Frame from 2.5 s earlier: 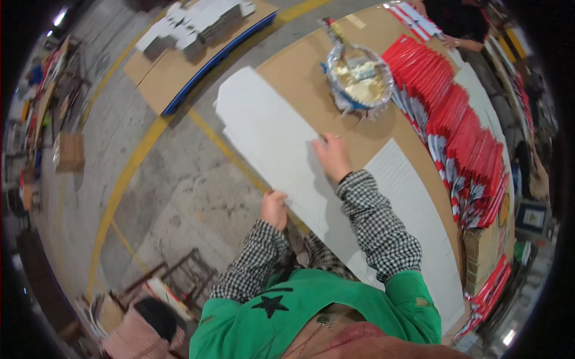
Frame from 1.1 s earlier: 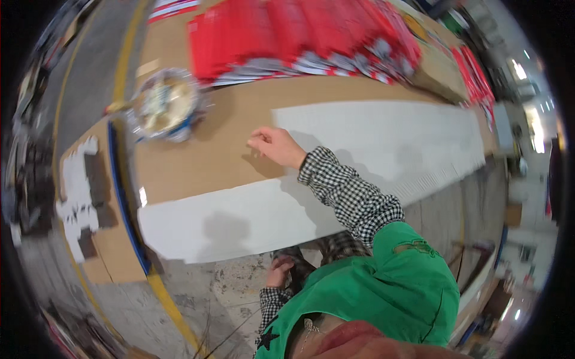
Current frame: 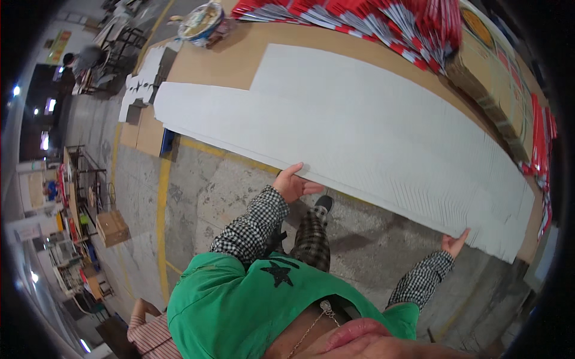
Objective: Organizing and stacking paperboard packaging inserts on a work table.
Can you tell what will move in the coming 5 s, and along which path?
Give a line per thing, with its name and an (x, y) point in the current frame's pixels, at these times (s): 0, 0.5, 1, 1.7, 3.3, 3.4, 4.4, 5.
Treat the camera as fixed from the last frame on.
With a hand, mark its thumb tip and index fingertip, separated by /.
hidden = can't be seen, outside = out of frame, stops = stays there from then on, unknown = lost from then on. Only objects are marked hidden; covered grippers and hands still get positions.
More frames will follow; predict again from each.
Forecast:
long fanned row of white paperboard blanks: (355, 139) (355, 131) (345, 128) (306, 117) (275, 107) (276, 107) (264, 108) (248, 122)
left hand: (298, 160)/(313, 162) (296, 158)/(303, 158) (281, 153)/(288, 153) (219, 144)/(229, 140) (188, 120)/(199, 121) (188, 119)/(199, 120) (196, 134)/(206, 134) (204, 140)/(213, 141)
right hand: (470, 227)/(462, 221) (468, 228)/(462, 222) (462, 223)/(455, 218) (419, 205)/(415, 199) (375, 188)/(373, 185) (375, 187)/(373, 184) (200, 90)/(211, 85) (204, 61)/(215, 49)

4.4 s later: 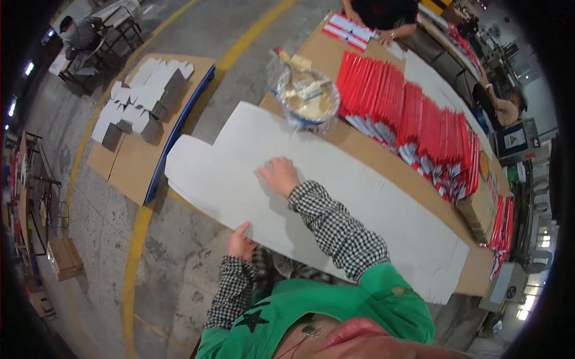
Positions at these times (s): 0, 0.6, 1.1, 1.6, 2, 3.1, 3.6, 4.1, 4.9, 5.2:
long fanned row of white paperboard blanks: (310, 197) (289, 208) (288, 205) (304, 204) (304, 204) (304, 204) (304, 204) (335, 216) (347, 216) (354, 219)
plastic-lined glue pot with brush: (308, 98) (308, 98) (308, 98) (308, 98) (305, 100) (301, 128) (309, 137) stops
left hand: (246, 221)/(252, 219) (263, 233)/(267, 232) (249, 249)/(253, 250) (271, 85)/(282, 62) (266, 83)/(270, 75) (254, 140)/(249, 111) (297, 270)/(294, 269) (335, 268)/(335, 267) (336, 274)/(339, 272) (365, 287)/(364, 288)
right hand: (263, 170)/(273, 165) (262, 126)/(278, 116) (255, 129)/(269, 119) (310, 170)/(307, 174) (358, 254)/(350, 258) (368, 291)/(359, 291) (383, 233)/(380, 233) (369, 167)/(374, 162) (384, 170)/(388, 166) (417, 192)/(417, 194)

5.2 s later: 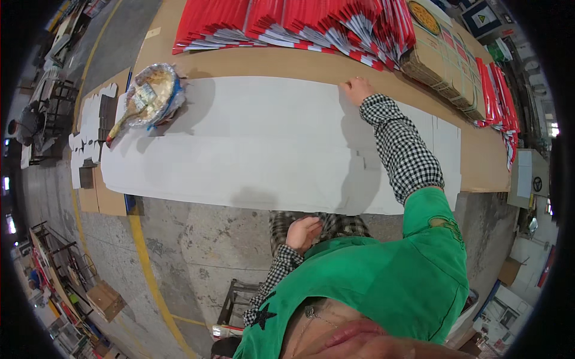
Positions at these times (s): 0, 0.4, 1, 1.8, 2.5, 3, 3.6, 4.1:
long fanned row of white paperboard blanks: (270, 144) (279, 149) (267, 145) (268, 142) (260, 142) (239, 130) (110, 156) (110, 156)
left hand: (315, 219)/(314, 220) (312, 210)/(317, 210) (299, 200)/(300, 198) (321, 191)/(308, 193) (307, 185)/(295, 191) (267, 213)/(263, 201) (109, 227)/(112, 217) (76, 204)/(78, 202)
right hand: (343, 81)/(349, 84) (325, 94)/(330, 92) (330, 82)/(335, 74) (289, 141)/(295, 125) (270, 129)/(277, 117) (234, 105)/(245, 102) (102, 173)/(111, 178) (94, 174)/(100, 173)

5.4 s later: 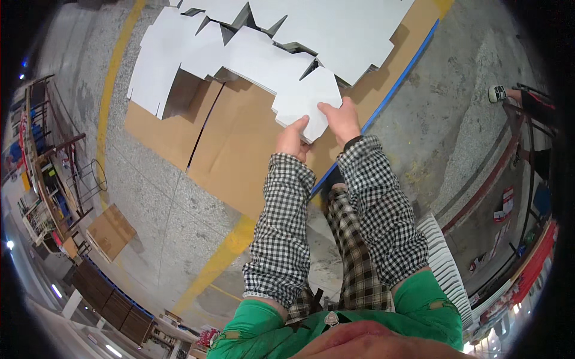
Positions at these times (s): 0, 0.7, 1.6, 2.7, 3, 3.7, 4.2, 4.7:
stack of white die-cut paperboard blanks: (243, 54) (224, 108) (271, 148) (254, 232) (259, 250) (394, 311) (408, 330) (430, 340)
left hand: (307, 115)/(309, 114) (251, 208)/(249, 192) (309, 232)/(297, 225) (209, 309)/(218, 304) (211, 313)/(215, 300) (425, 335)/(419, 328) (432, 340)/(428, 334) (447, 348)/(445, 343)
right hand: (320, 103)/(331, 101) (297, 109)/(297, 117) (268, 137)/(287, 133) (250, 220)/(261, 206) (277, 209)/(273, 197) (387, 305)/(380, 293) (394, 331)/(388, 322) (422, 343)/(421, 335)

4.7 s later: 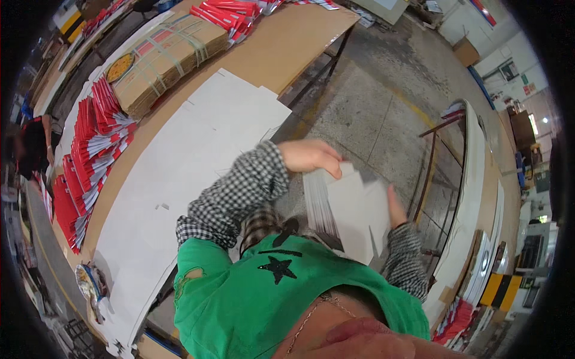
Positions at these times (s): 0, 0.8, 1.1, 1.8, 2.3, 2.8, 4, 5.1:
stack of white die-cut paperboard blanks: (346, 211) (298, 81) (302, 65) (308, 126) (309, 115) (312, 68) (296, 37) (289, 40)
left hand: (336, 176)/(339, 169) (234, 97)/(228, 103) (231, 102)/(221, 107) (198, 152)/(194, 160) (214, 130)/(208, 136) (225, 115)/(215, 125) (285, 62)/(263, 40) (289, 56)/(265, 55)
right hand: (391, 186)/(374, 191) (307, 71)/(311, 82) (322, 29)/(326, 37) (322, 10)/(328, 14) (314, 7)/(319, 9) (308, 26)/(309, 33) outside outside

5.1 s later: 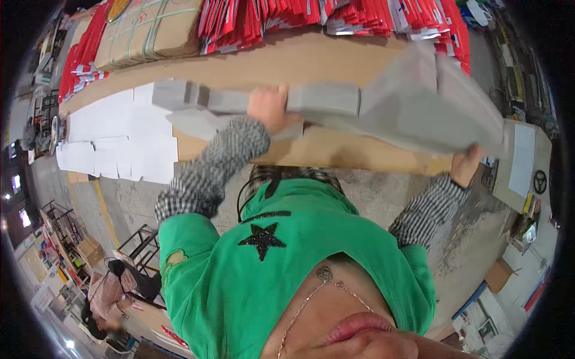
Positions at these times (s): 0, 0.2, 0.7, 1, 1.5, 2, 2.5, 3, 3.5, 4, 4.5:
stack of white die-cut paperboard blanks: (328, 106) (321, 123) (325, 109) (324, 140) (327, 152) (324, 152) (330, 146) (230, 181) (122, 178) (123, 161) (146, 155)
left hand: (299, 124)/(281, 89) (287, 131)/(283, 90) (288, 118)/(283, 94) (286, 157)/(289, 138) (284, 131)/(276, 115) (212, 166)/(217, 161) (214, 156)/(221, 146) (136, 201)/(144, 189) (72, 204)/(75, 195) (78, 182)/(82, 175) (103, 173)/(109, 169)
right hand: (474, 142)/(475, 126) (476, 160)/(472, 129) (460, 142)/(457, 131) (464, 129)/(457, 127) (427, 105)/(429, 106) (433, 109)/(437, 111) (442, 107)/(447, 104) (365, 95)/(367, 88) (209, 85)/(231, 78) (210, 88)/(232, 84) (230, 96)/(251, 95)

